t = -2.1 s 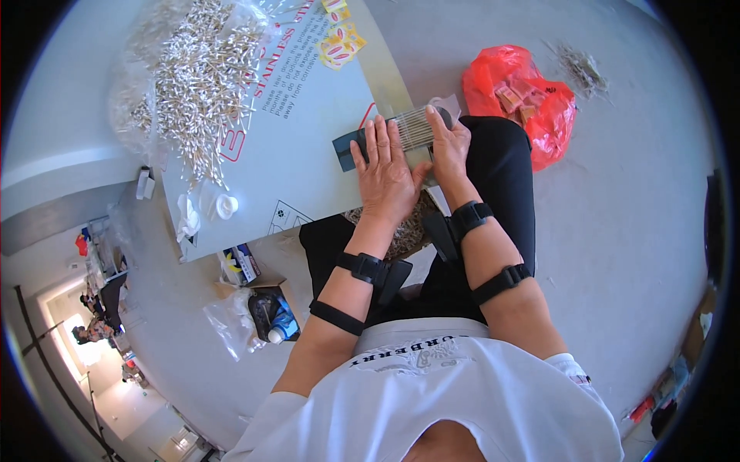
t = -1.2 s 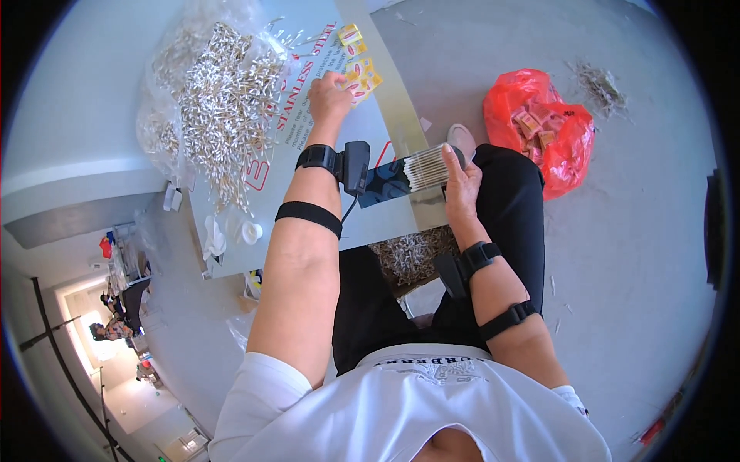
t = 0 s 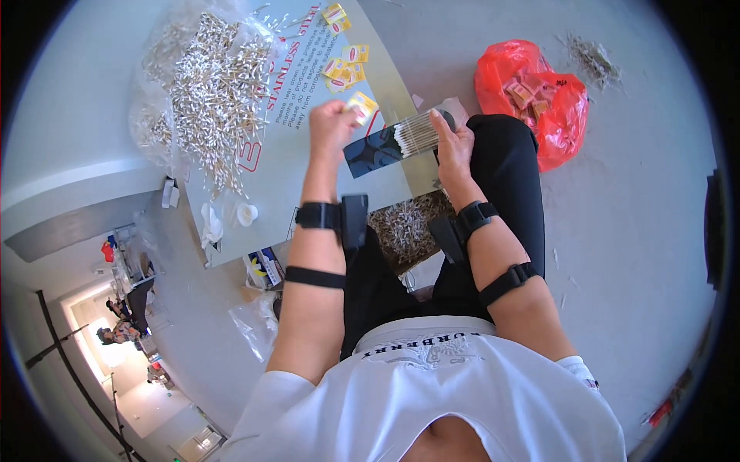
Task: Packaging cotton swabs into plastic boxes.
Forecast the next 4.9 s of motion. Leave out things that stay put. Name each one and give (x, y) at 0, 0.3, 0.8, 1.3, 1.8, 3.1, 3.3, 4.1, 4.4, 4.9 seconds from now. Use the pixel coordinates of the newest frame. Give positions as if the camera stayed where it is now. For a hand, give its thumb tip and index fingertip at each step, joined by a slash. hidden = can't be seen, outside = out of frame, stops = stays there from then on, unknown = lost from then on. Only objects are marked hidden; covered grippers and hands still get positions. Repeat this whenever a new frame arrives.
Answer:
yellow paper label: (362, 107) (394, 142) (409, 134) (417, 132) stops
left hand: (357, 110)/(356, 114) (388, 143)/(385, 148) (397, 135)/(394, 134) (400, 134)/(389, 122) (433, 163)/(397, 126) (278, 137)/(266, 133) (282, 142)/(275, 143) (273, 138)/(256, 130) (274, 140)/(253, 134) (270, 113)/(261, 111)
right hand: (432, 112)/(427, 118) (429, 111)/(424, 117) (428, 112)/(424, 116) (431, 113)/(427, 116) (435, 110)/(429, 114) (365, 170)/(364, 164) (347, 167)/(345, 160) (349, 174)/(352, 169) stops

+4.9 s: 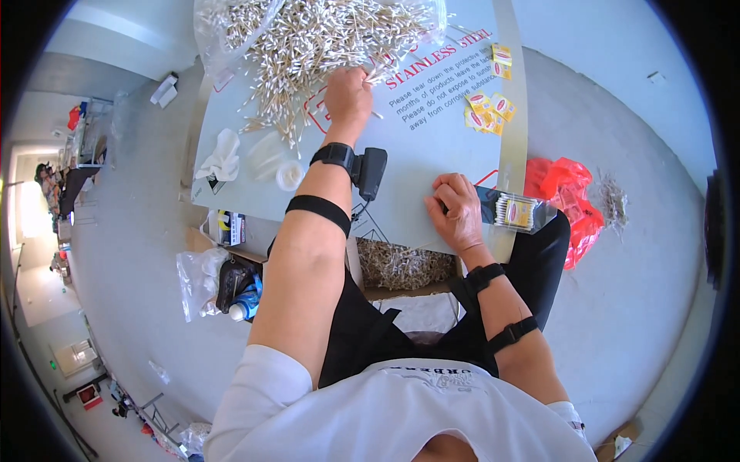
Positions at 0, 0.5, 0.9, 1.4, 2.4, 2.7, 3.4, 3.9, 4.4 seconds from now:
bunch of cotton swabs: (375, 72) (407, 127) (421, 139) (415, 139) (421, 154) (425, 161) (422, 183) stops
left hand: (371, 84)/(362, 76) (385, 141)/(371, 115) (401, 158)/(380, 126) (372, 149)/(368, 134) (422, 178)/(419, 159) (415, 187)/(411, 166) (396, 165)/(391, 151) (398, 138)/(380, 125) (399, 141)/(391, 132)
right hand: (433, 201)/(441, 200) (431, 200)/(439, 192) (461, 162)/(468, 147) (441, 188)/(436, 182) (446, 183)/(449, 151) (441, 184)/(437, 155) (433, 190)/(438, 172) stops

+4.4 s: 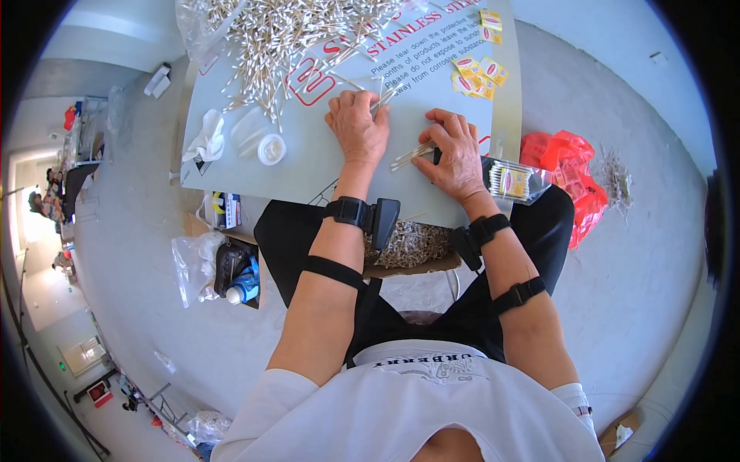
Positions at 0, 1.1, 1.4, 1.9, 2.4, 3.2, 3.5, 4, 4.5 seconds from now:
bunch of cotton swabs: (410, 154) (408, 140) (402, 139) (406, 139) (407, 139) (411, 132) (423, 135) (446, 143) (442, 148)
left hand: (386, 110)/(376, 100) (355, 92)/(349, 86) (343, 89)/(336, 86) (341, 84)/(328, 68) (361, 74)/(360, 59) (395, 111)/(395, 108) (421, 146)/(413, 117) (443, 164)/(442, 119) (420, 122)/(408, 97)
right hand: (422, 160)/(429, 143) (423, 160)/(431, 144) (422, 160)/(430, 144) (423, 160)/(431, 145) (423, 161)/(432, 145) (423, 158)/(434, 147) (436, 156)/(442, 147) (468, 135)/(468, 120) (479, 126)/(474, 108)

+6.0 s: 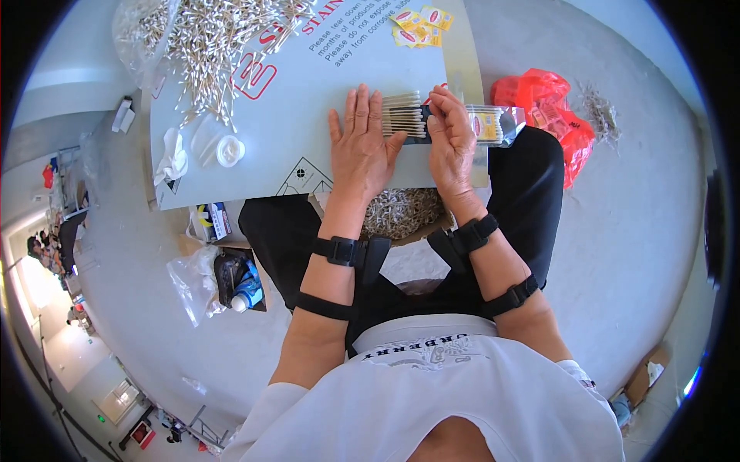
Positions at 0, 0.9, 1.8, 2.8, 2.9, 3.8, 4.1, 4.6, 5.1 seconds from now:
bunch of cotton swabs: (401, 115) (399, 117) (396, 118) (400, 118) (399, 118) (405, 117) (411, 120) (408, 120) (419, 120)
left hand: (394, 130)/(374, 92) (391, 151)/(369, 107) (356, 98)/(343, 75) (379, 121)/(380, 116) (375, 120)/(373, 116) (367, 94)/(362, 70) (351, 98)/(348, 78) (392, 132)/(375, 89) (380, 97)/(372, 73)
right hand: (430, 119)/(432, 97) (425, 114)/(427, 95) (424, 110)/(422, 87) (430, 141)/(431, 131) (434, 141)/(436, 134) (436, 90)/(429, 72) (432, 100)/(438, 77) (425, 136)/(424, 95) (453, 94)/(445, 74)

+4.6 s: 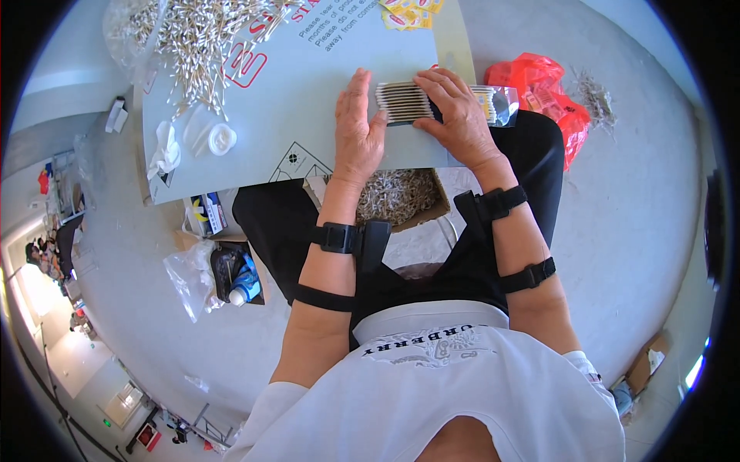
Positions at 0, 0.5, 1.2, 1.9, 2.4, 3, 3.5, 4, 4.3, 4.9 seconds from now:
clear plastic pack of cotton swabs: (489, 105) (489, 105) (489, 105) (471, 106) (487, 106) (490, 104) stops
bunch of cotton swabs: (402, 102) (413, 101) (424, 102) (433, 103) (445, 102) (453, 104) (450, 104) (449, 105) (453, 104) (456, 104)
left hand: (386, 114)/(369, 71) (374, 78)/(365, 57) (432, 130)/(412, 81) (438, 132)/(421, 84) (445, 111)/(421, 71) (440, 88)/(420, 61) (431, 86)/(416, 64) (441, 88)/(429, 66) stops
right hand: (420, 118)/(418, 77) (447, 75)/(439, 56) (434, 122)/(426, 87) (470, 97)/(473, 71) (490, 88)/(492, 74) (479, 83)/(472, 97) (484, 83)/(472, 94) (478, 88)/(479, 102) (478, 86)/(474, 101) (481, 119)/(472, 84)

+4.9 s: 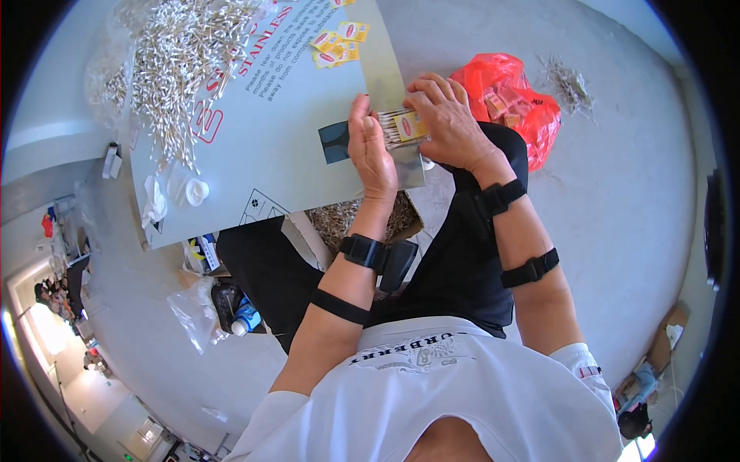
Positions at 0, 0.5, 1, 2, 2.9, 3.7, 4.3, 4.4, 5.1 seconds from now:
small bunch of cotton swabs: hidden hidden hidden hidden hidden hidden hidden (215, 98) (264, 113)
left hand: (366, 118)/(362, 96) (369, 117)/(366, 96) (354, 123)/(354, 100) (365, 126)/(354, 101) (360, 122)/(340, 101) (363, 119)/(354, 93) (248, 128)/(233, 121) (239, 111)/(221, 103) (262, 135)/(239, 116)
right hand: (425, 137)/(410, 103) (411, 142)/(398, 106) (417, 134)/(418, 91) (426, 102)/(415, 117) (426, 104)/(419, 117) (420, 104)/(419, 119) (390, 131)/(389, 121) (355, 149)/(352, 145) (305, 114)/(296, 86)

